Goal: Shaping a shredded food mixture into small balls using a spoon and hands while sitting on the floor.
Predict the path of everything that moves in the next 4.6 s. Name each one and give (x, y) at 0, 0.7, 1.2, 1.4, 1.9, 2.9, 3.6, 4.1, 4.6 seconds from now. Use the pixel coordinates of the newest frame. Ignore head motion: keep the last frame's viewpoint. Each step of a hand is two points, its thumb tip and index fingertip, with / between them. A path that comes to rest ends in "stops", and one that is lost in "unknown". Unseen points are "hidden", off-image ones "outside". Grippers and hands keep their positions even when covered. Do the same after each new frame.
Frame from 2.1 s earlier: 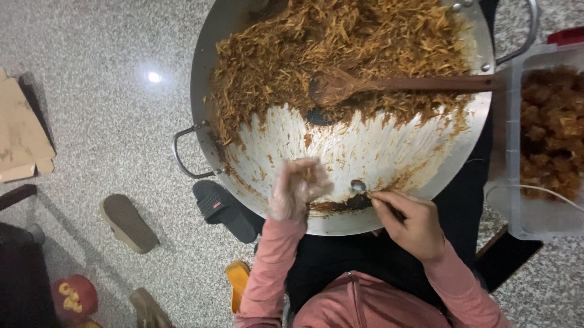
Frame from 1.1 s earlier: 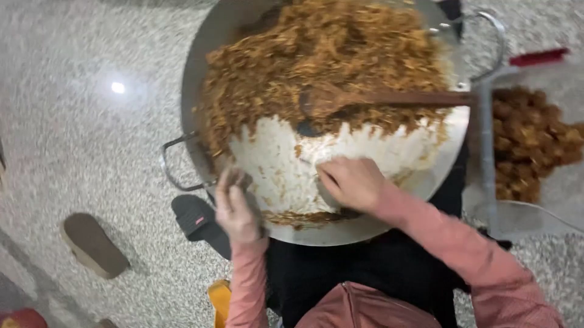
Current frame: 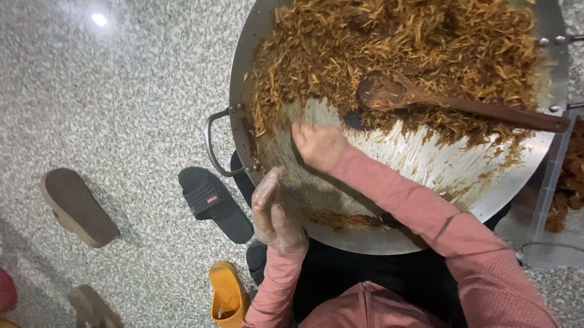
small metal spoon: hidden (313, 151) (367, 227) (354, 180) (316, 163) (381, 214) (422, 220) (421, 219) (427, 216)
ball of shredded brown food: hidden (302, 147) (345, 220) (305, 215) (287, 207) (349, 207) (357, 192) (351, 200) (367, 194)
left hand: (278, 198)/(281, 176) (288, 195)/(291, 180) (347, 213)/(354, 197) (300, 198)/(301, 182) (272, 205)/(258, 187) (353, 203)/(362, 192) (350, 182)/(358, 170) (339, 174)/(356, 203) (370, 190)/(373, 169)
right hand: (301, 135)/(295, 121) (321, 160)/(322, 154) (379, 234)/(368, 229) (362, 191)/(361, 197) (328, 166)/(327, 170) (393, 224)/(377, 215) (431, 235)/(422, 224) (431, 232)/(421, 221) (437, 232)/(427, 220)

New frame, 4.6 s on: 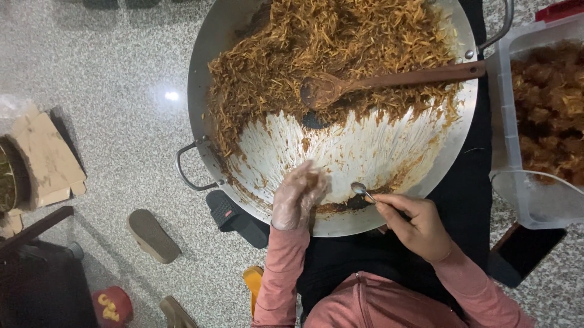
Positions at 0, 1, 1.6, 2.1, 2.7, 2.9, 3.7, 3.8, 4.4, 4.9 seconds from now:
small metal spoon: (368, 194) (354, 168) hidden hidden hidden hidden (285, 178) (291, 188) (309, 212) (316, 212)
ball of shredded brown food: hidden hidden hidden hidden hidden hidden (273, 179) (277, 190) (287, 201) (294, 191)
left hand: (306, 181)/(312, 162) (301, 176)/(292, 149) (245, 193)/(237, 179) (242, 194)/(235, 180) (239, 191)/(234, 179) (238, 191)/(233, 179) (252, 192)/(237, 173) (277, 198)/(257, 173) (294, 190)/(292, 183) (274, 180)/(291, 179)
right hand: (380, 207)/(369, 197) (363, 180)/(356, 173) (292, 136)/(284, 121) (283, 133)/(275, 122) (298, 123)/(299, 118) (309, 133)/(306, 125) (295, 180)/(291, 185) (300, 186)/(297, 196) (314, 219)/(308, 220) (313, 214)/(303, 202)

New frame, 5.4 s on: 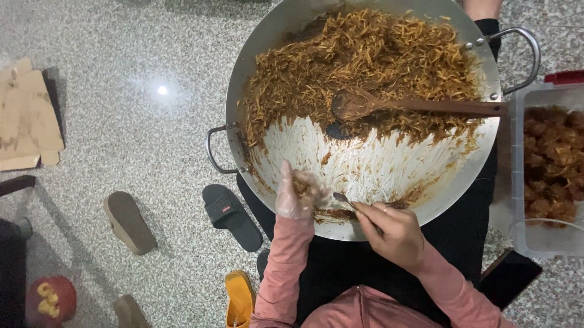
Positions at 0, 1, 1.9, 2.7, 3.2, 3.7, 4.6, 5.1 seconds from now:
small metal spoon: (348, 202) (364, 202) (372, 200) (382, 194) (386, 193) (438, 193) (314, 170) (271, 162)
ball of shredded brown food: (302, 186) (308, 184) (299, 193) (310, 187) (317, 184) (381, 159) hidden hidden
left hand: (284, 167)/(305, 180) (308, 172)/(314, 162) (284, 169)/(298, 193) (304, 169)/(318, 196) (301, 172)/(325, 175) (386, 147)/(390, 150) (241, 172)/(229, 158) (241, 179)/(230, 168)
right hand: (357, 215)/(351, 204) (372, 214)/(370, 202) (382, 215)/(379, 200) (391, 210)/(390, 198) (394, 208)/(394, 196) (441, 213)/(445, 198) (278, 142)/(271, 132) (281, 168)/(271, 156)

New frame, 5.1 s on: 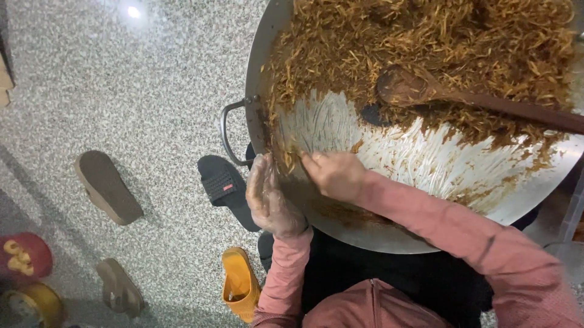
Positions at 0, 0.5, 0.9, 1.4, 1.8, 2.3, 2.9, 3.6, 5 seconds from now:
small metal spoon: (298, 153) (285, 141) (281, 107) (284, 150) (295, 155) (308, 161) (324, 169) hidden (372, 142)
ball of shredded brown food: hidden hidden hidden hidden hidden (291, 110) (311, 171) hidden hidden
left hand: (272, 184)/(256, 165) (277, 185)/(260, 168) (276, 191)/(258, 170) (266, 188)/(254, 167) (271, 193)/(253, 168) (272, 186)/(257, 168) (275, 182)/(260, 168) (329, 182)/(331, 152) (323, 182)/(324, 178)
right hand: (310, 160)/(299, 145) (298, 155)/(290, 144) (292, 123)/(285, 105) (297, 166)/(285, 148) (295, 114)/(286, 94) (310, 125)/(301, 108) (334, 171)/(327, 171) (343, 180)/(343, 178) (378, 156)/(375, 154)

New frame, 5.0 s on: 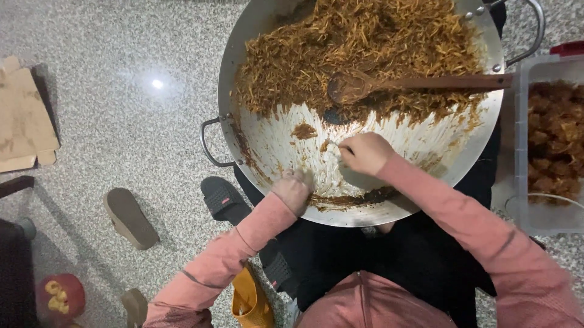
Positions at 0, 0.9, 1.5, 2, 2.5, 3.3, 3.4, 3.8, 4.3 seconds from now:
small metal spoon: (338, 145) (316, 185) (364, 192) (372, 202) (372, 203) (370, 204) (370, 205) (369, 203) hidden
ball of shredded brown food: hidden hidden hidden (307, 186) (312, 181) (323, 179) (322, 180) (315, 184) (320, 157)
left hand: (302, 187)/(303, 183) (310, 189)/(312, 180) (314, 204)/(314, 204) (314, 181)/(313, 166) (325, 178)/(312, 152) (309, 170)/(327, 163) (313, 172)/(326, 161) (307, 166)/(322, 168) outside
right hand: (344, 155)/(344, 156) (323, 187)/(325, 196) (374, 202)/(364, 199) (382, 216)/(369, 207) (382, 217)/(372, 209) (381, 218)/(370, 210) (380, 218)/(369, 210) (381, 217)/(368, 210) (354, 232)/(336, 229)

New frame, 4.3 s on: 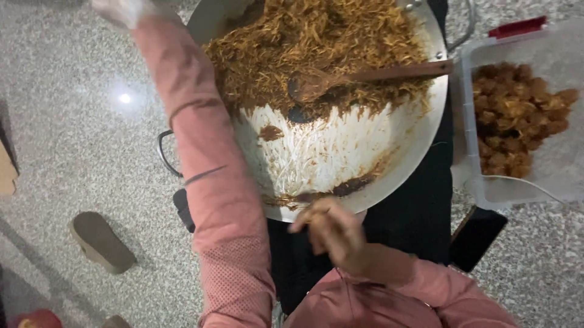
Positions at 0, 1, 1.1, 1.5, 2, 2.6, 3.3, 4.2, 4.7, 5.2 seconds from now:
small metal spoon: hidden hidden (367, 190) (365, 201) (414, 211) (261, 99) (255, 85) (259, 84) (257, 65) (280, 97)
ball of shredded brown food: (285, 151) (287, 87) (294, 113) hidden hidden hidden hidden hidden hidden hidden
left hand: outside (269, 72)/(285, 71) (281, 95)/(295, 94) (292, 149)/(302, 169) (470, 111)/(452, 87) (222, 166)/(220, 152) (209, 166)/(214, 156) (211, 169)/(221, 161) (218, 173)/(216, 159) (221, 174)/(223, 161)
right hand: (320, 219)/(305, 218) (362, 208)/(347, 203) (373, 202)/(358, 204) (375, 213)/(365, 214) (417, 220)/(404, 216) (261, 106)/(266, 100) (257, 98)/(260, 98) (259, 99)/(261, 97) (259, 81)/(260, 84) (291, 104)/(297, 106)

